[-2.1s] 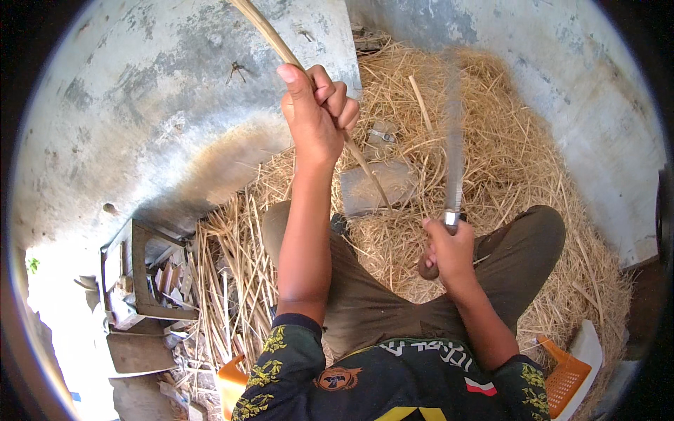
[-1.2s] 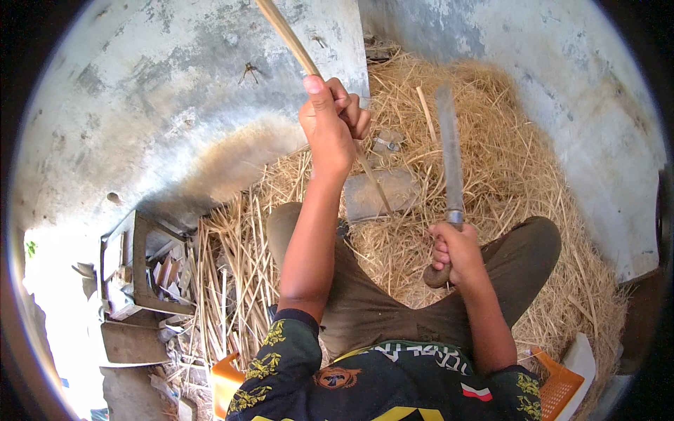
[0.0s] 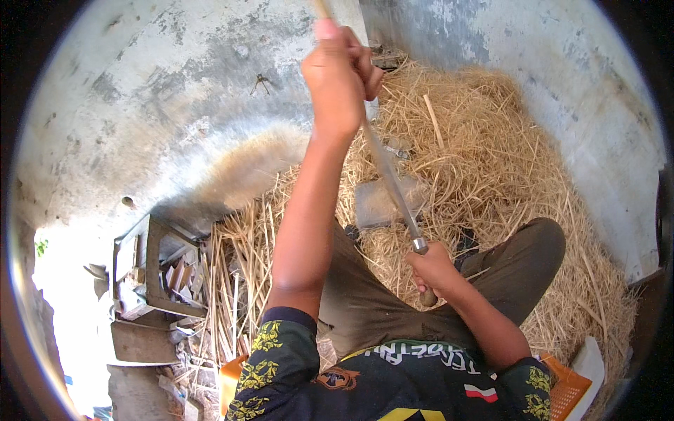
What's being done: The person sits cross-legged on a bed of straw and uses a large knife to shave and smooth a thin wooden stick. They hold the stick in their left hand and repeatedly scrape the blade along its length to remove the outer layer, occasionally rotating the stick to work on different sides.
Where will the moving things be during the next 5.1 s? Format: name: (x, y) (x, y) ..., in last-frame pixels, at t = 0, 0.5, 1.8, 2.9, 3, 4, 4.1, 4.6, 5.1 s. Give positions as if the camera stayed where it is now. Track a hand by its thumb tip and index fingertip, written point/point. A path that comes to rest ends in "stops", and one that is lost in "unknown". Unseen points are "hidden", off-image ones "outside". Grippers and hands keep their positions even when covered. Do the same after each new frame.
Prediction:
thin wooden stick: (363, 118) (363, 117) (357, 130) (390, 138) (397, 137) (353, 122) (355, 122) (324, 126) (322, 129)
large steel knife: (400, 205) (418, 196) (388, 178) (386, 162) (392, 180) (355, 148) (375, 177) (391, 206) (388, 207)
left hand: (304, 17)/(341, 63) (292, 27)/(334, 71) (271, 47)/(322, 85) (318, 31)/(349, 66) (335, 28)/(361, 63) (265, 49)/(305, 80) (266, 53)/(304, 84) (226, 70)/(271, 96) (225, 71)/(273, 96)
right hand: (415, 248)/(421, 253) (411, 253)/(422, 259) (388, 218)/(396, 230) (388, 214)/(393, 228) (393, 221)/(398, 233) (372, 220)/(378, 227) (379, 226)/(383, 236) (386, 236)/(391, 241) (394, 241)/(399, 246)

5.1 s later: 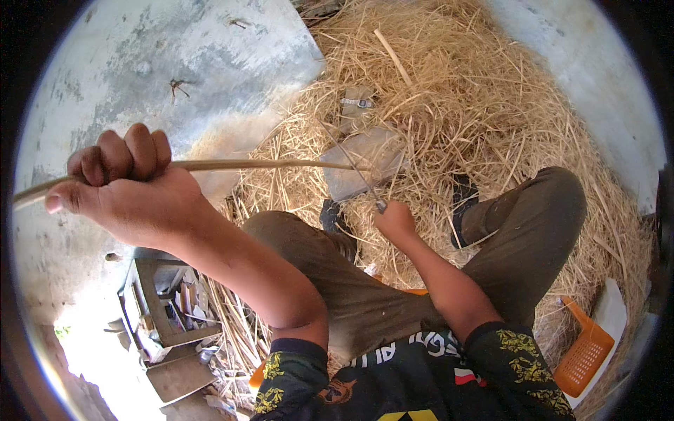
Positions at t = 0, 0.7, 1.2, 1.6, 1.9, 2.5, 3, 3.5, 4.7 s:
thin wooden stick: (190, 165) (192, 168) (185, 164) (181, 163) (199, 142) (196, 144) (194, 139) (192, 143) (204, 133)
large steel knife: (360, 175) (322, 141) (352, 166) (377, 181) (324, 149) (377, 180) (381, 188) (377, 141) (382, 141)
left hand: (44, 206)/(105, 174) (53, 211)/(102, 178) (55, 194)/(106, 168) (51, 198)/(105, 168) (68, 153)/(124, 125) (80, 148)/(129, 134) (78, 148)/(133, 131) (90, 145)/(144, 130) (96, 126)/(164, 110)
right hand: (377, 212)/(384, 216) (356, 200)/(364, 200) (366, 206)/(373, 205) (395, 218)/(404, 219) (370, 204)/(378, 203) (393, 225)/(402, 225) (385, 223)/(390, 229) (379, 198)/(386, 206) (391, 199)/(399, 208)

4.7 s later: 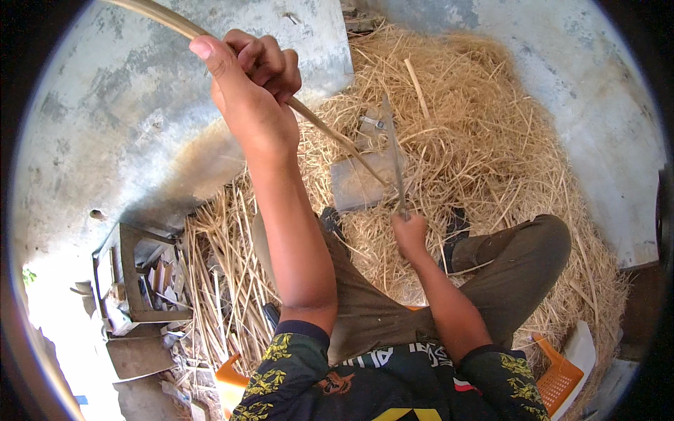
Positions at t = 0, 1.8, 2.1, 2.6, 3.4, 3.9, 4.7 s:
thin wooden stick: (293, 103) (325, 118) (317, 113) (300, 109) (307, 103) (352, 113) (297, 117)
large steel knife: (397, 163) (371, 180) (391, 199) (373, 192) (392, 200) (367, 165) (333, 149)
left hand: (186, 45)/(252, 66) (190, 55)/(262, 85) (184, 58)/(249, 83) (173, 65)/(233, 84) (185, 54)/(242, 81) (208, 60)/(281, 90) (178, 68)/(235, 92)
right hand: (395, 218)/(399, 228) (378, 218)/(382, 225) (389, 232)/(395, 238) (384, 225)/(390, 232) (391, 236)/(397, 244) (370, 208)/(375, 220) (358, 209)/(365, 217)

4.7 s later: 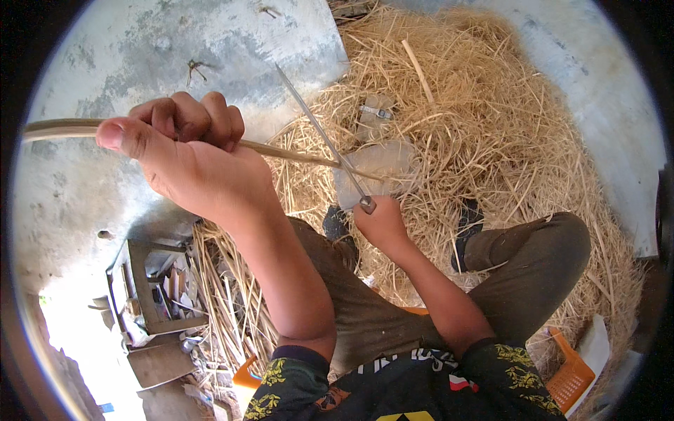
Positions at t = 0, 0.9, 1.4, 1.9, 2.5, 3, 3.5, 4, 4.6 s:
thin wooden stick: (249, 145) (234, 156) (281, 157) (293, 156) (295, 159) (275, 146) (275, 131) (260, 132) (245, 124)
large steel knife: (331, 147) (319, 159) (363, 175) (380, 193) (391, 200) (400, 204) (359, 162) (373, 174) (366, 170)
left hand: (97, 137)/(177, 129) (101, 145)/(174, 138) (111, 123)/(193, 137) (117, 115)/(199, 127) (126, 106)/(190, 113) (114, 115)/(187, 101) (137, 93)/(203, 80) (136, 101)/(190, 84) (147, 67)/(194, 78)
right hand: (361, 210)/(370, 217) (362, 214)/(370, 217) (378, 213)/(386, 217) (387, 226)/(393, 228) (393, 228)/(400, 235) (402, 234)/(409, 237) (375, 212)/(382, 222) (385, 214)/(393, 222) (378, 215)/(385, 222)

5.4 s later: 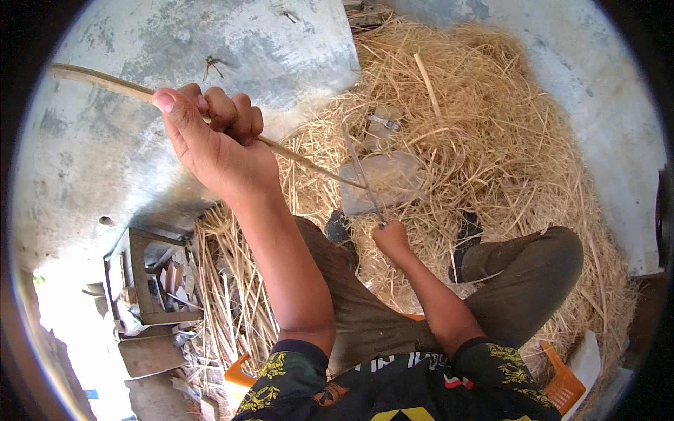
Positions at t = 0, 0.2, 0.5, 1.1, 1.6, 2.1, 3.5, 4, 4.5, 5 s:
thin wooden stick: (262, 140) (264, 142) (252, 152) (248, 159) (243, 161) (243, 158) (246, 153) (239, 164) (249, 156) (244, 158)
large steel knife: (366, 184) (384, 201) (346, 170) (373, 192) (381, 203) (378, 195) (352, 173) (348, 187) (350, 183) (352, 173)
left hand: (152, 100)/(201, 109) (152, 107)/(200, 114) (142, 129)/(189, 135) (138, 141)/(182, 149) (133, 146)/(179, 148) (134, 139)/(181, 145) (135, 140)/(185, 135) (129, 151)/(176, 144) (134, 136)/(185, 132) (137, 140)/(182, 140)
right hand: (377, 230)/(382, 236) (390, 236)/(396, 241) (363, 222)/(371, 229) (380, 230)/(387, 236) (379, 232)/(385, 240) (378, 230)/(383, 237) (367, 222)/(375, 227) (362, 222)/(371, 225) (357, 225)/(367, 226) (362, 224)/(371, 231)

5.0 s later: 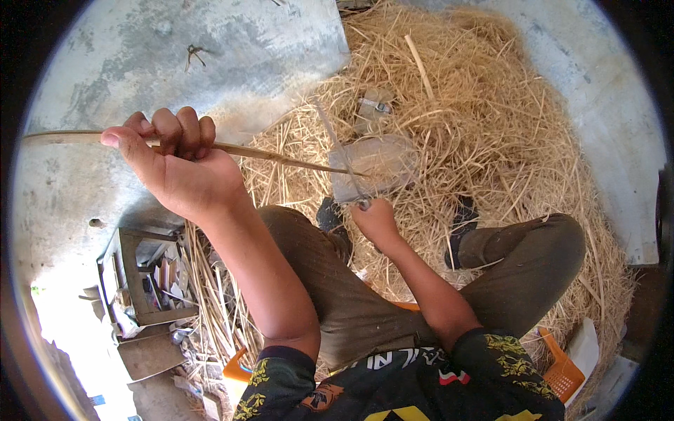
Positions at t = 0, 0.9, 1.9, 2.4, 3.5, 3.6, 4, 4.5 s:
thin wooden stick: (221, 147) (227, 143) (228, 156) (232, 154) (234, 151) (236, 151) (233, 153) (239, 148)
large steel knife: (343, 158) (359, 175) (297, 152) (325, 167) (337, 154) (313, 151) (319, 159) (314, 157)
left hand: (104, 139)/(154, 133) (103, 139)/(155, 133) (90, 176)/(161, 161) (91, 172)/(169, 161) (95, 164)/(171, 151) (95, 163)/(172, 151) (94, 166)/(170, 154) (93, 160)/(175, 147)
right hand: (356, 211)/(365, 217) (366, 214)/(374, 218) (343, 213)/(356, 214) (352, 208)/(361, 213) (368, 206)/(375, 212) (359, 204)/(366, 210) stops

